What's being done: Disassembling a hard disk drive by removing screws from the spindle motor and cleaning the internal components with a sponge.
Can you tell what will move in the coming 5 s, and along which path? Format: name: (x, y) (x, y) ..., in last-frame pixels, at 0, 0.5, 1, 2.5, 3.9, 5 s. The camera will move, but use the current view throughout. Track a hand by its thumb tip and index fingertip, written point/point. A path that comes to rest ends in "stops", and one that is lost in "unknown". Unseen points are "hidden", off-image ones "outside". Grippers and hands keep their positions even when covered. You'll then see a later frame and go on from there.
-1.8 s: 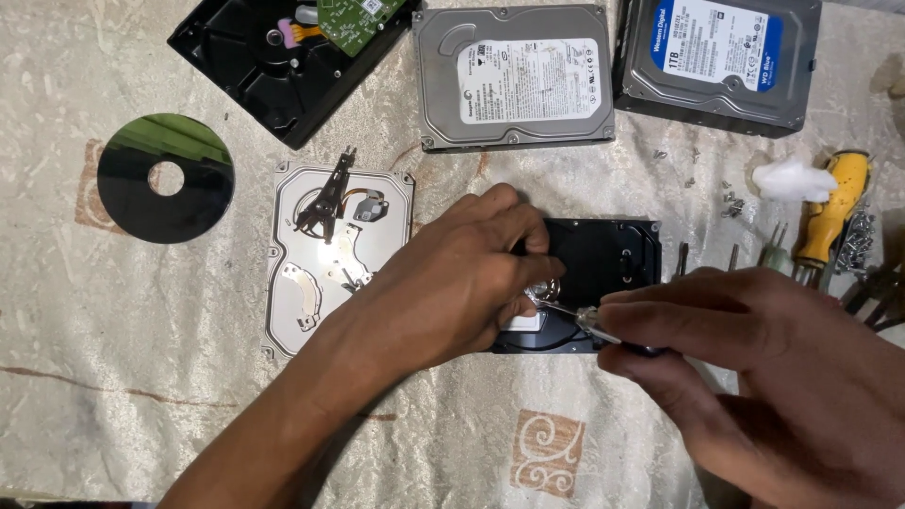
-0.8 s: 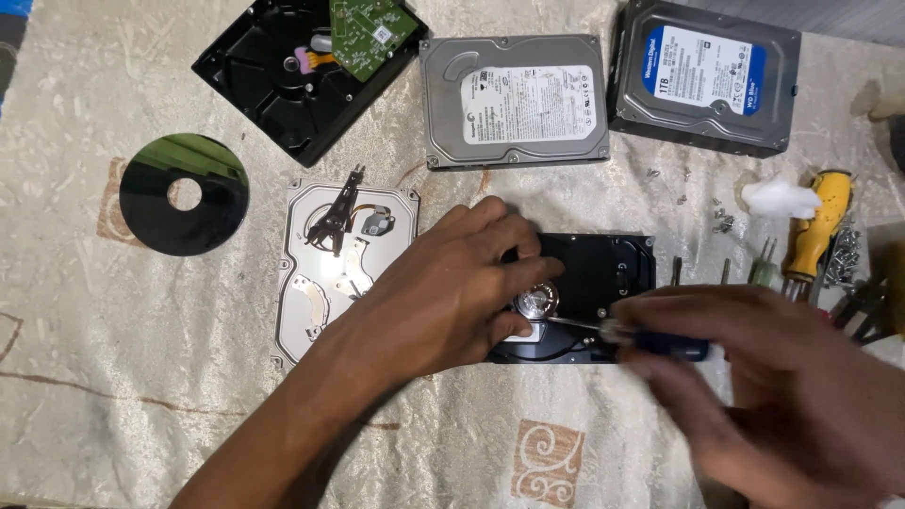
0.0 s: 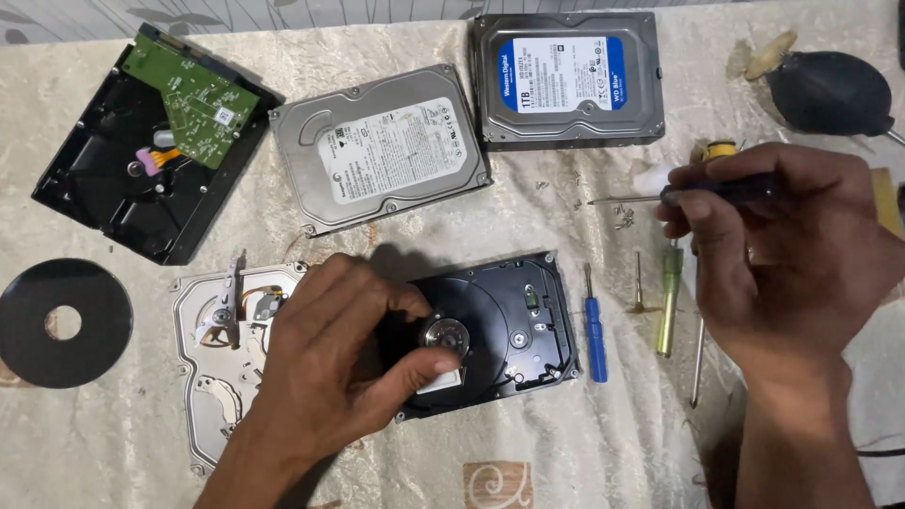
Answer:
screwdriver with dark blue handle: (693, 194) (682, 192) (667, 196) (657, 187) (664, 191) (650, 200)
left hand: (462, 363)/(417, 319) (444, 331)/(427, 301) (433, 319)/(425, 300) (420, 311)/(415, 298) stops
right hand: (694, 184)/(727, 169) (682, 185)/(718, 169) (669, 193)/(713, 170) (653, 175)/(682, 166) (665, 185)/(705, 171) (647, 193)/(695, 176)

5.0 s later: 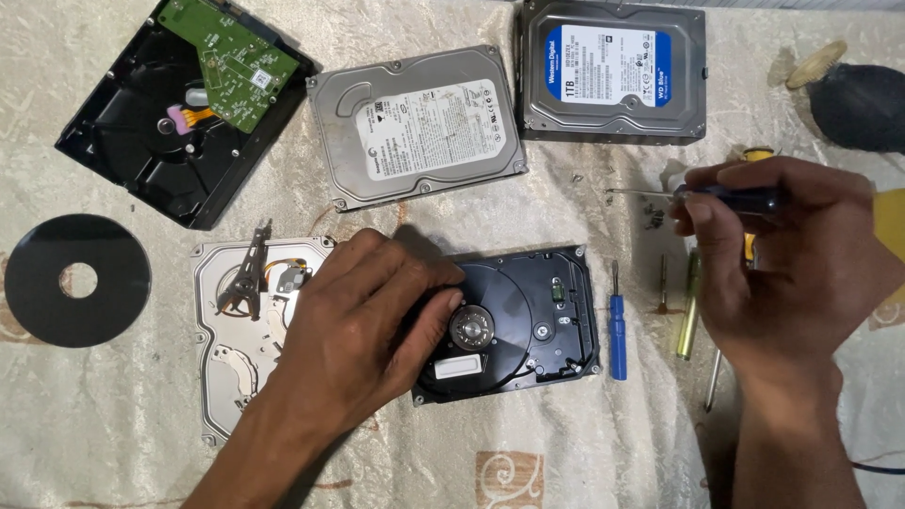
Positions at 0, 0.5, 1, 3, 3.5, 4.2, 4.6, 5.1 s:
screwdriver with dark blue handle: (701, 198) (707, 196) (712, 190) (744, 309) (697, 341) (728, 345) (700, 353) (695, 341)
left hand: (457, 289)/(455, 276) (459, 290)/(457, 277) (461, 290)/(456, 277) (499, 322)/(485, 298) (493, 316)/(482, 291) (488, 319)/(478, 294) (488, 320)/(478, 298) (487, 319)/(472, 294)
right hand: (700, 190)/(753, 176) (718, 187)/(764, 175) (715, 179)/(760, 168) (727, 302)/(719, 309) (782, 337)/(694, 302) (803, 349)/(711, 316) (771, 346)/(674, 314) (743, 331)/(767, 326)

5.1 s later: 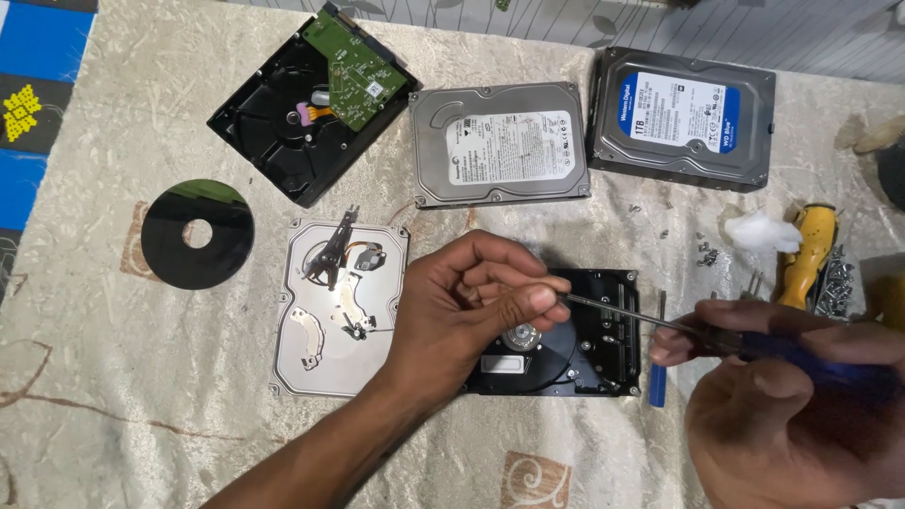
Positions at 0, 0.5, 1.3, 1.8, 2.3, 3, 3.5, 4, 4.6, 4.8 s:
screwdriver with dark blue handle: (747, 345) (752, 342) (704, 356) (615, 308) (597, 296) (589, 295) (585, 301) (580, 310) (581, 329) (595, 329)
left hand: (551, 299)/(540, 277) (546, 298)/(551, 270) (552, 312)/(560, 298) (529, 318)/(551, 320) (512, 319)/(547, 315) (508, 317)/(538, 319) (514, 314)/(543, 305) (538, 355)/(553, 313) (522, 358)/(537, 318) (522, 357)/(535, 319)
right hand: (795, 339)/(819, 337) (799, 317)/(807, 331) (691, 377)/(729, 351) (587, 298)/(603, 297) (584, 296)/(610, 265) (570, 300)/(595, 265) (557, 311)/(587, 282) (553, 318)/(596, 281) (568, 334)/(582, 297) (592, 350)/(592, 287)

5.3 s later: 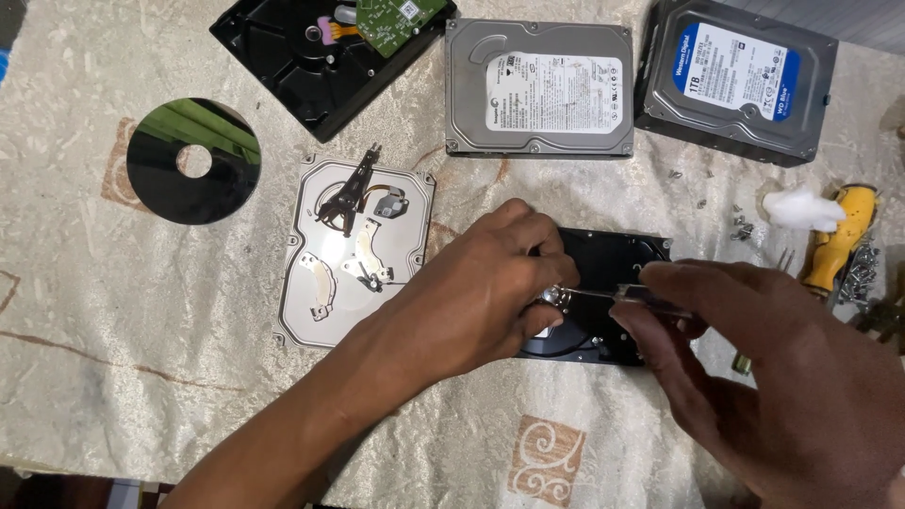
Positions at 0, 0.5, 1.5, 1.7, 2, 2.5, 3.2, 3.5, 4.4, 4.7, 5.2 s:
screwdriver with dark blue handle: (643, 298) (647, 302) (653, 305) (624, 297) (652, 294) (642, 310) (632, 318) (629, 317) (648, 315) (655, 324) (680, 323)
left hand: (554, 324)/(572, 285) (554, 323)/(571, 286) (611, 316)/(608, 302) (609, 321)/(609, 292) (615, 317)/(612, 289) (611, 340)/(605, 311) (558, 332)/(581, 292) (552, 335)/(573, 296) (596, 320)/(593, 303) (598, 323)/(595, 299) (561, 332)/(586, 272)
right hand: (627, 339)/(636, 278) (645, 327)/(689, 299) (615, 315)/(724, 281) (621, 309)/(663, 280) (621, 319)/(693, 258) (667, 337)/(641, 272) (630, 353)/(659, 301) (627, 343)/(651, 300) (628, 356)/(642, 291) (638, 354)/(673, 307) (593, 288)/(742, 344)

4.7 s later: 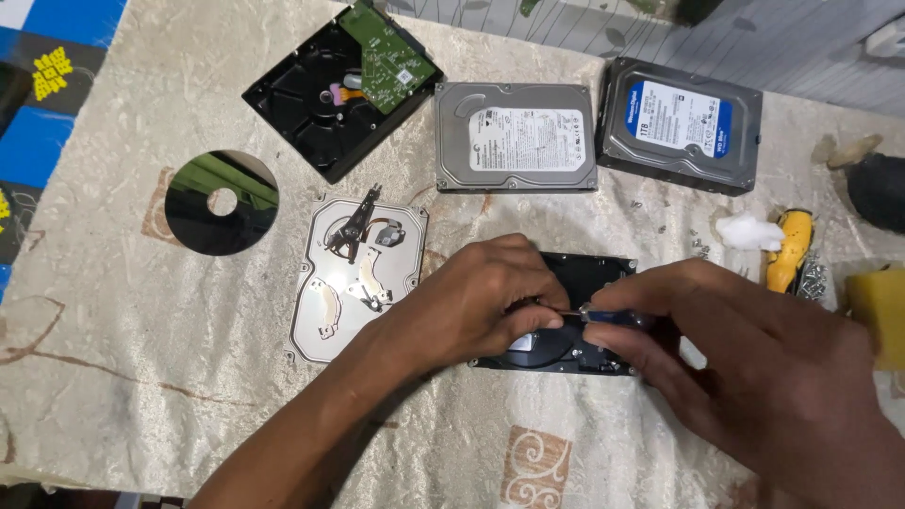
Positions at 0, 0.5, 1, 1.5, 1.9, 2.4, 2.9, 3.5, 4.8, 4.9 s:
screwdriver with dark blue handle: (601, 317) (629, 321) (623, 311) (602, 296) (555, 291) (584, 316) (592, 301) (549, 293) (564, 304) (562, 307)
left hand: (567, 328)/(564, 309) (540, 342)/(558, 288) (526, 328)/(534, 291) (545, 313)/(536, 293) (537, 318)/(539, 296) (525, 335)/(533, 293) (547, 308)/(544, 292) (520, 334)/(531, 291) stops
right hand: (590, 343)/(614, 302) (559, 296)/(677, 335) (549, 288)/(667, 345) (530, 280)/(642, 319) (578, 330)/(569, 285) (530, 313)/(623, 326) (527, 315)/(656, 323) (565, 345)/(556, 290) (568, 336)/(546, 285) (575, 331)/(544, 284)

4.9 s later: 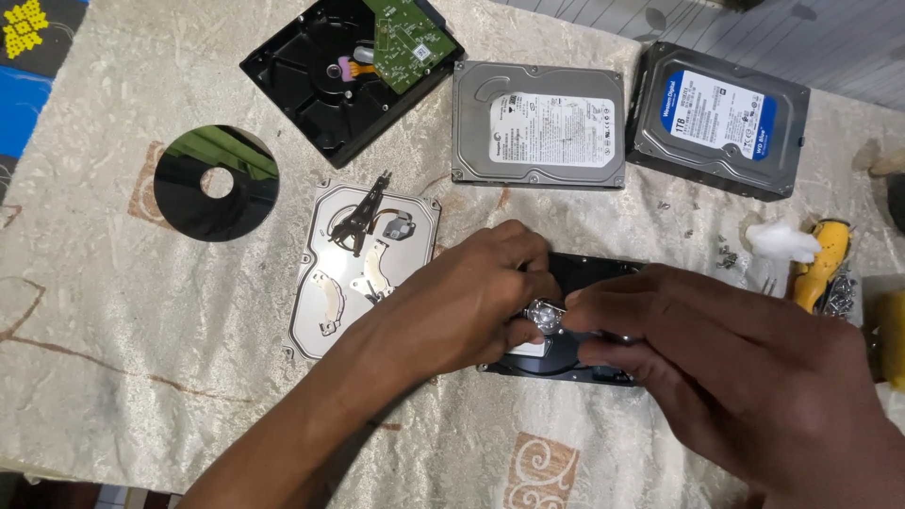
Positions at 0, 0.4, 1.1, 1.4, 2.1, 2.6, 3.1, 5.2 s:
screwdriver with dark blue handle: (597, 331) (592, 332) (672, 335) (625, 324) (627, 324) (632, 319) (593, 322) outside
left hand: (534, 341)/(547, 303) (535, 337)/(548, 305) (539, 350)/(564, 291) (543, 350)/(553, 288) (543, 345)/(555, 287) (544, 348)/(555, 287) (543, 348)/(550, 293) (699, 231)/(688, 213)
right hand: (609, 358)/(579, 304) (603, 358)/(581, 309) (672, 376)/(648, 364) (622, 361)/(631, 316) (631, 356)/(625, 310) (626, 347)/(628, 303) (632, 376)/(596, 340) outside

